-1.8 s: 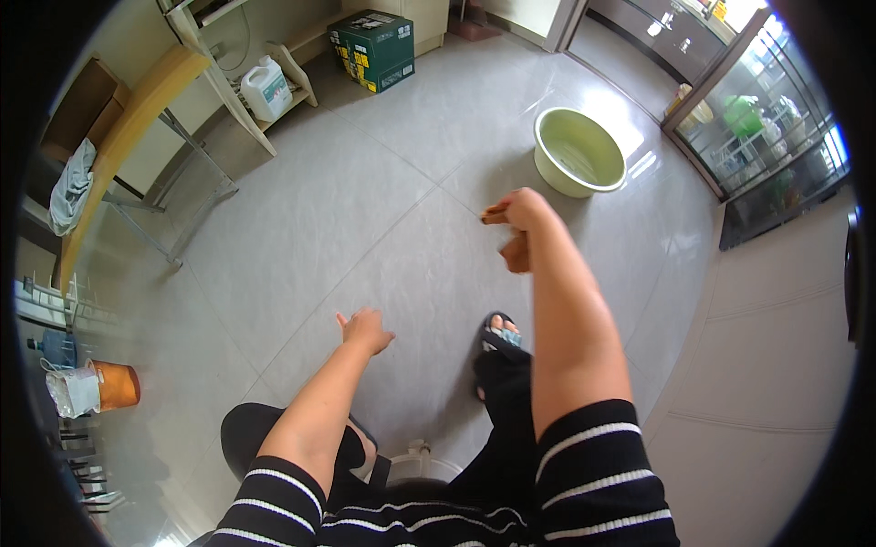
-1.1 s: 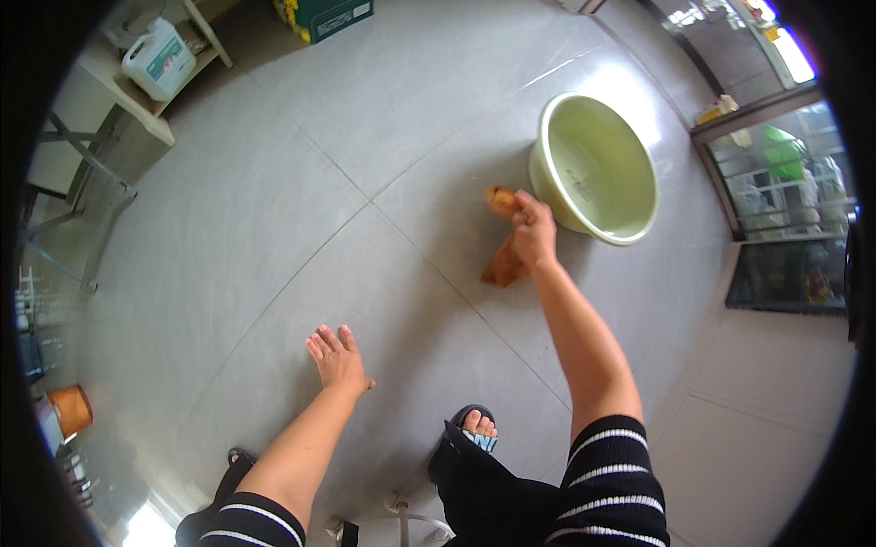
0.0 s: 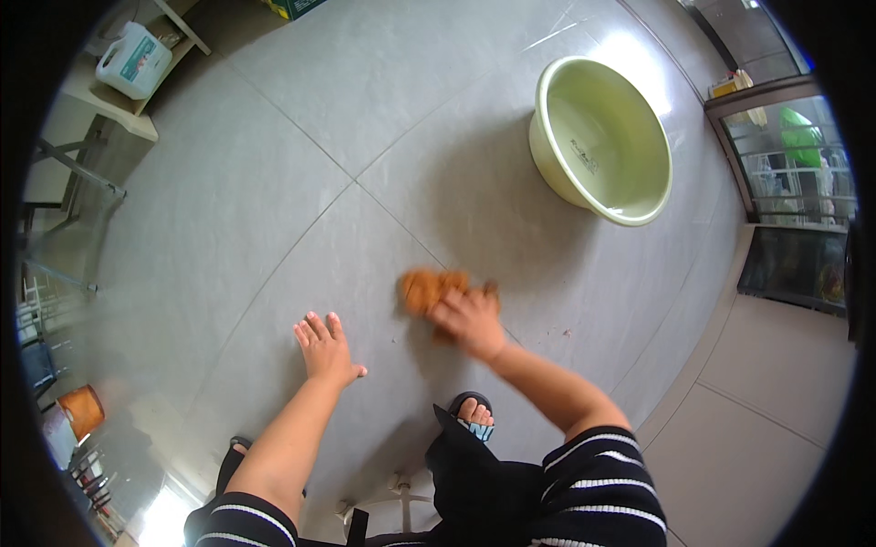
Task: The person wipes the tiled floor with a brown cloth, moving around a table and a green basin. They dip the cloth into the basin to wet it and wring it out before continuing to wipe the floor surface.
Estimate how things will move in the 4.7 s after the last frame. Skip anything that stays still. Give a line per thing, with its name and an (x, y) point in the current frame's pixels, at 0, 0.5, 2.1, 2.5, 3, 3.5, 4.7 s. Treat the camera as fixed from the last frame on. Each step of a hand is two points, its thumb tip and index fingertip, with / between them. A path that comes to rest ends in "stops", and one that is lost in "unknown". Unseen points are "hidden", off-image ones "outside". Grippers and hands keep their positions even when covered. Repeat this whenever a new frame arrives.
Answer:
brown cloth: (441, 293) (499, 133) (454, 326) (454, 326) (454, 326) (446, 315) (483, 323)
light green plastic basin: (600, 141) (600, 141) (523, 171) (386, 224) (254, 276) (228, 290) (223, 297)
right hand: (454, 321)/(433, 308) (485, 161)/(491, 129) (510, 251)/(500, 250) (421, 318)/(416, 314) (326, 338)/(340, 319) (479, 308)/(452, 291) (476, 349)/(467, 327)

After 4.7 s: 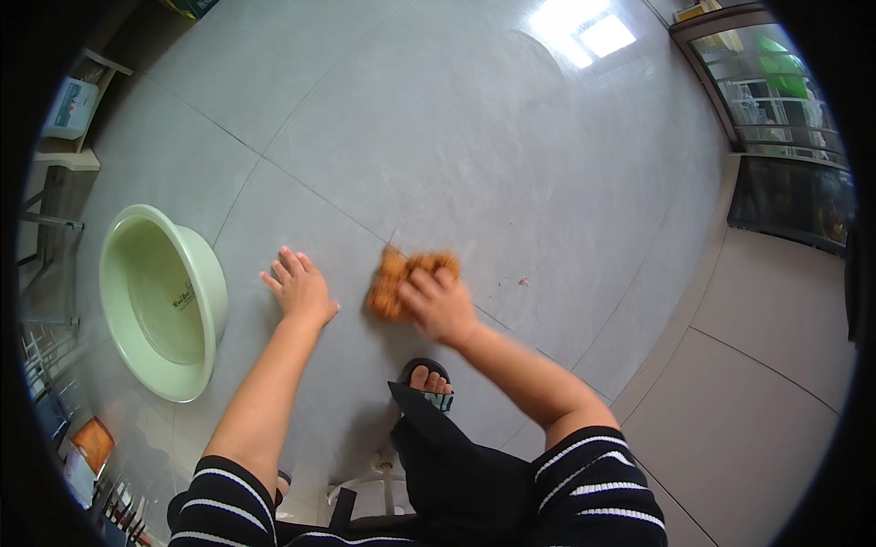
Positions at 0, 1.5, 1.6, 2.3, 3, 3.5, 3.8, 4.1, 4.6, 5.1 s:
brown cloth: (405, 280) (426, 205) (469, 129) (505, 210) (317, 197) (381, 259) (391, 331) (326, 427) (426, 377) (520, 339)
left hand: (333, 309)/(296, 255) (331, 310)/(295, 254) (337, 306)/(302, 250) (383, 311)/(373, 251) (289, 360)/(281, 331) (293, 372)/(272, 332) (297, 369)/(273, 325) stops
right hand: (417, 309)/(401, 287) (446, 225)/(447, 193) (471, 152)/(480, 125) (506, 236)/(509, 208) (348, 212)/(339, 193) (420, 258)/(410, 239) (420, 345)/(408, 321) (361, 420)/(349, 404) (433, 383)/(440, 370) (518, 342)/(536, 330)

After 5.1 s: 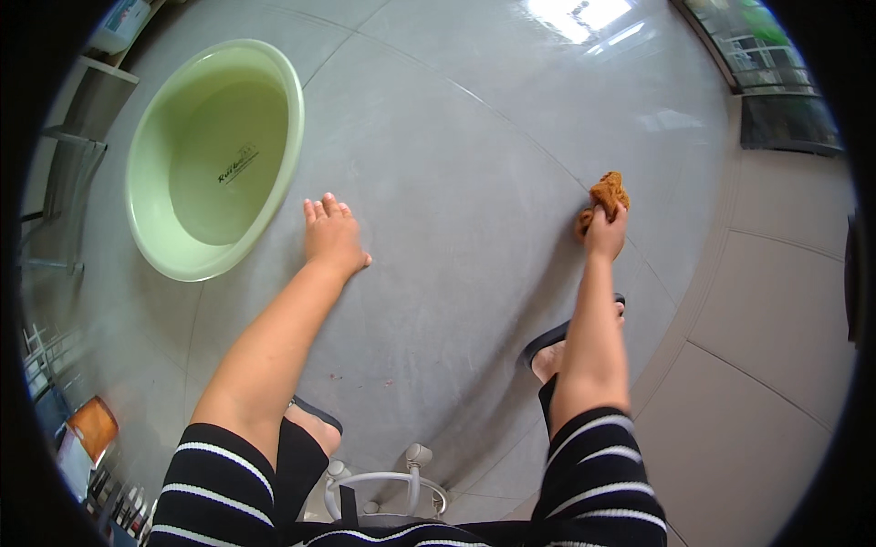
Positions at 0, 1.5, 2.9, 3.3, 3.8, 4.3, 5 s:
brown cloth: (605, 200) (446, 166) (310, 318) (232, 164) (236, 177) (181, 166) (226, 157)
left hand: (362, 258)/(338, 204) (327, 275)/(311, 212) (258, 289)/(239, 247) (226, 246)/(218, 216) (210, 168)/(240, 177) (177, 150)/(202, 140) (170, 155)/(181, 171)
right hand: (601, 209)/(613, 200) (454, 190)/(452, 172) (341, 318)/(326, 297) (245, 178)/(241, 154) (248, 185)/(243, 179) (165, 175)/(196, 142) (248, 110)/(276, 112)

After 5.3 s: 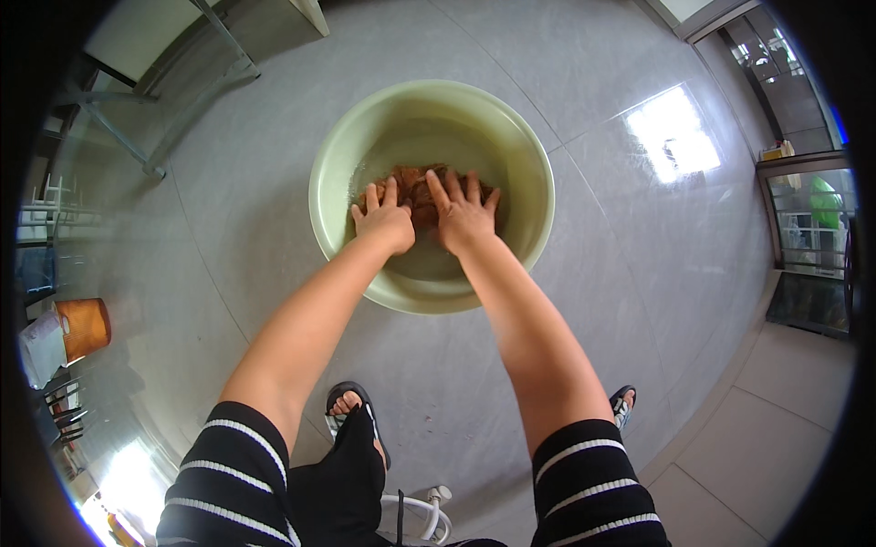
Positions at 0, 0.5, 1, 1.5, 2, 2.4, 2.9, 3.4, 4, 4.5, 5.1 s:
brown cloth: (419, 196) (398, 187) (425, 209) (429, 214) (423, 191) (426, 218) hidden hidden (447, 222) (438, 212) (431, 203)
left hand: (406, 223)/(407, 204) (388, 145)/(424, 163) (413, 164)/(430, 170) (430, 163)/(424, 173) (436, 178)/(425, 187) (422, 186)/(451, 206) (464, 275)/(464, 249) (463, 264)/(461, 246) (444, 259)/(469, 230) (478, 249)/(464, 234) (433, 239)/(428, 201)
right hand: (440, 225)/(432, 172) (413, 187)/(399, 163) (451, 174)/(443, 177) (445, 168)/(437, 188) (442, 175)/(438, 188) (443, 193)/(430, 168) (437, 185)/(440, 207) (435, 193)/(436, 204) (405, 240)/(424, 204) (435, 174)/(444, 205) (433, 212)/(457, 181)

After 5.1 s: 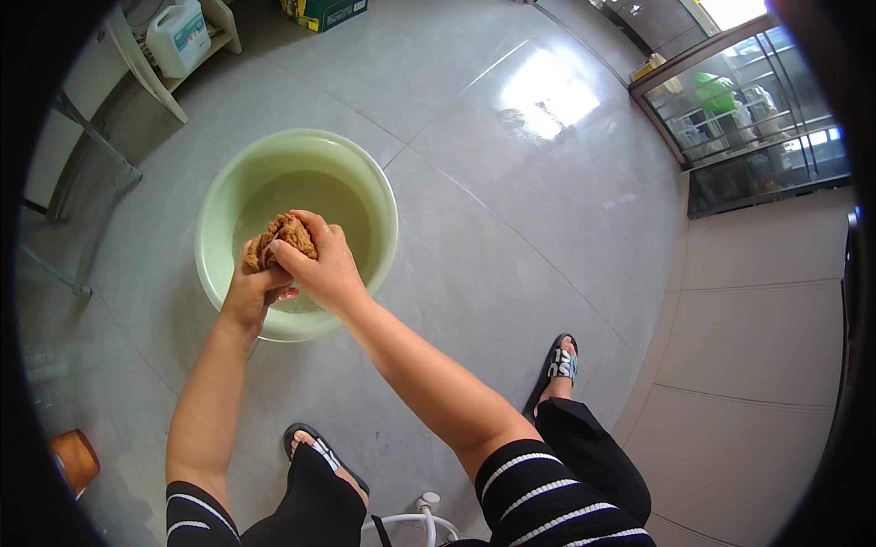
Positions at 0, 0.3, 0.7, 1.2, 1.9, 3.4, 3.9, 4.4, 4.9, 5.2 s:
brown cloth: (279, 241) (286, 260) (337, 262) (538, 317) (513, 312) (447, 219) (521, 351) (507, 323) (572, 323) (586, 335)
left hand: (290, 269)/(283, 240) (238, 244)/(270, 230) (286, 261)/(310, 247) (452, 322)/(469, 297) (493, 327)/(503, 301) (426, 237)/(420, 214) (510, 371)/(525, 354) (495, 340)/(504, 316) (560, 334)/(570, 315) (572, 346)/(586, 330)
right hand: (278, 247)/(295, 214) (328, 238)/(333, 226) (401, 293)/(393, 291) (662, 299)/(641, 283) (527, 338)/(543, 316) (469, 231)/(468, 210) (548, 376)/(558, 355) (516, 350)/(515, 325) (589, 344)/(605, 327) (598, 367)/(610, 347)

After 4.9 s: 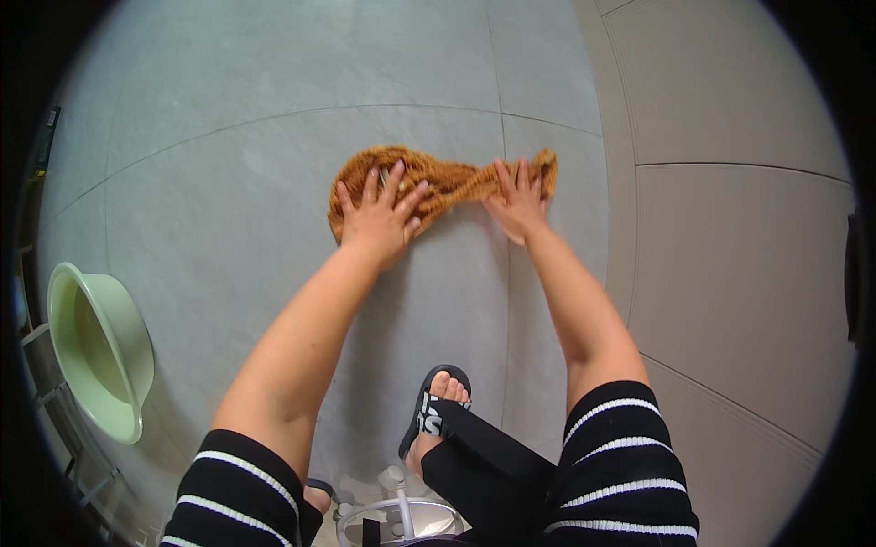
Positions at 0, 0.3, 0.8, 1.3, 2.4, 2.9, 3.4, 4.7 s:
brown cloth: (435, 187) (443, 211) (379, 16) (538, 80) (598, 14) (645, 24) hidden hidden
left hand: (416, 219)/(421, 183) (409, 255)/(426, 213) (345, 57)/(339, 27) (530, 99)/(539, 74) (590, 30)/(584, 10) (651, 18)/(647, 12) unknown
right hand: (481, 200)/(498, 162) (494, 243)/(509, 195) (422, 7)/outside (586, 99)/(601, 87) (628, 37)/(632, 23) (675, 62)/(676, 60) outside unknown

